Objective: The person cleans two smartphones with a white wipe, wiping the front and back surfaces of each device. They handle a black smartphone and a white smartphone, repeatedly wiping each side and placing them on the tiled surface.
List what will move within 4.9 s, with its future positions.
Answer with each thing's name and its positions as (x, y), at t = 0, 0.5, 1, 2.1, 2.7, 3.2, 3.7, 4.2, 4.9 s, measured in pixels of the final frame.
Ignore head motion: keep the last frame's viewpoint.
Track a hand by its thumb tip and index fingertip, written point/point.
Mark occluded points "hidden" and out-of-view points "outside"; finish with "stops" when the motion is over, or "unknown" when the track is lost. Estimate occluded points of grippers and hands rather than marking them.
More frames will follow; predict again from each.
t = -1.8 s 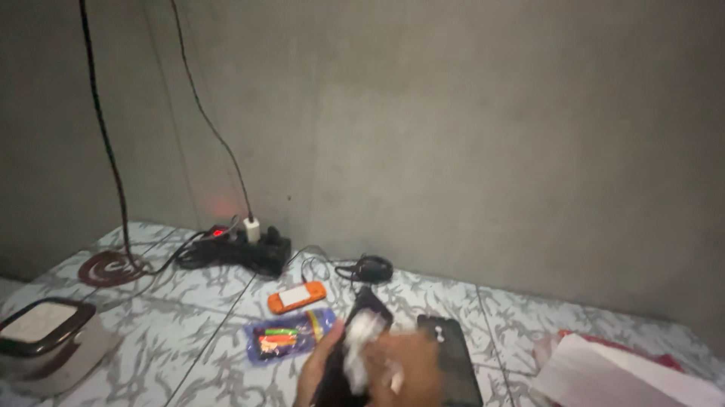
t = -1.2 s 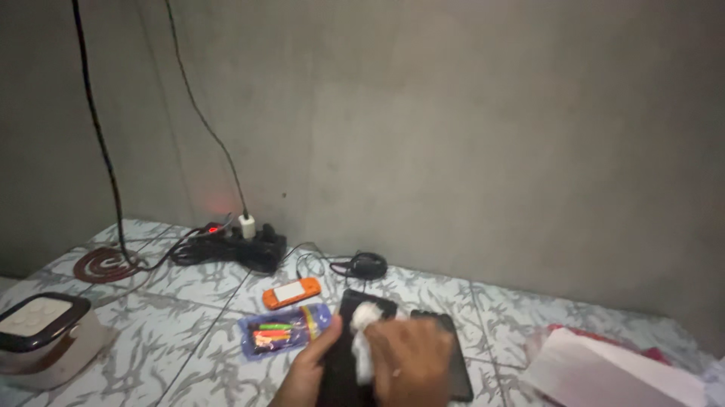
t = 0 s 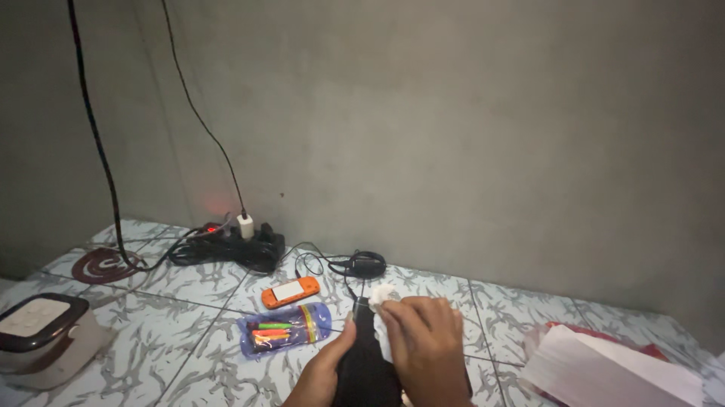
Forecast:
white-front smartphone with gray back: (366, 360) (361, 352) (346, 343) (326, 350) (367, 357) (372, 352) (436, 276) (421, 266) (424, 260)
crumpled white wipe: (383, 298) (366, 372) (355, 378) (348, 350) (453, 383) (468, 389) stops
left hand: (343, 323)/(370, 318) (336, 319)/(362, 328) (317, 312)/(354, 314) (313, 315)/(336, 317) (351, 321)/(370, 334) (361, 324)/(368, 347) (421, 274)/(425, 273) (410, 266)/(404, 262) (388, 259)/(390, 259)
right hand: (389, 334)/(392, 331) (370, 375)/(367, 365) (357, 388)/(362, 384) (344, 364)/(350, 356) (461, 388)/(461, 381) (384, 378)/(389, 360) (439, 285)/(432, 277) (425, 275)/(424, 268) (443, 269)/(448, 266)

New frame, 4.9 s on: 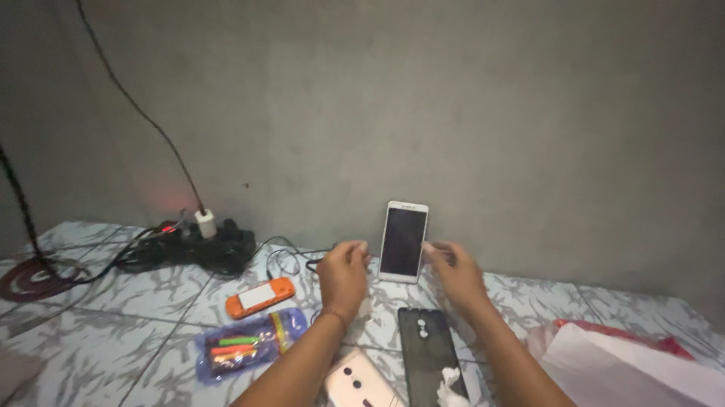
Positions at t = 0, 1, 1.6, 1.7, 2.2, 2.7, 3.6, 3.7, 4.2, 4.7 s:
black-front smartphone with rose-gold back: (364, 387) outside outside outside outside (360, 402) (371, 394) (372, 387) (365, 378) (313, 364)
left hand: (363, 241)/(366, 241) (337, 368)/(342, 352) (313, 348)/(312, 364) (311, 354)/(310, 362) (323, 361)/(327, 375) (324, 360)/(332, 364) (366, 382)/(379, 368) (377, 395)/(374, 349) (375, 382)/(359, 332) (311, 326)/(338, 348)
right hand: (427, 248)/(432, 244) (376, 401)/(377, 389) (326, 383)/(329, 366) (354, 370)/(353, 356) (396, 383)/(389, 370) (400, 353)/(399, 350) (389, 362)/(389, 357) (388, 360)/(388, 356) (380, 360)/(380, 348) (406, 339)/(405, 329)

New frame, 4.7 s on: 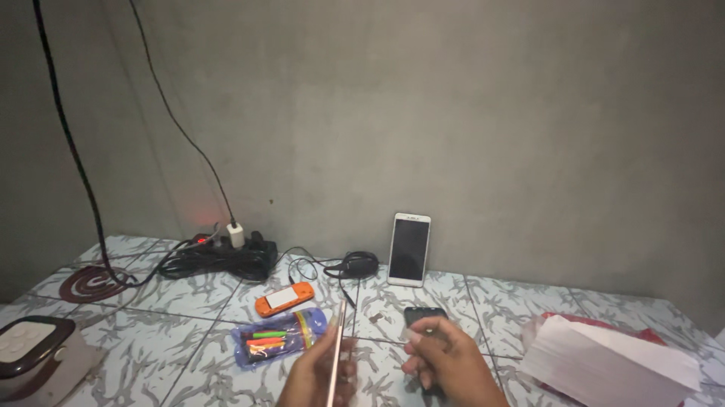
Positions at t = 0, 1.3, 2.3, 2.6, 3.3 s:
black-front smartphone with rose-gold back: (336, 356) (370, 376) stops
left hand: (331, 327)/(354, 347) (374, 381)/(342, 329) (362, 354)/(352, 336) (352, 339)/(346, 328) (354, 336)/(352, 334)
right hand: (415, 336)/(413, 329) (399, 362)/(395, 353) (369, 320)/(382, 318) (378, 329)/(389, 328) (385, 330)/(383, 328)

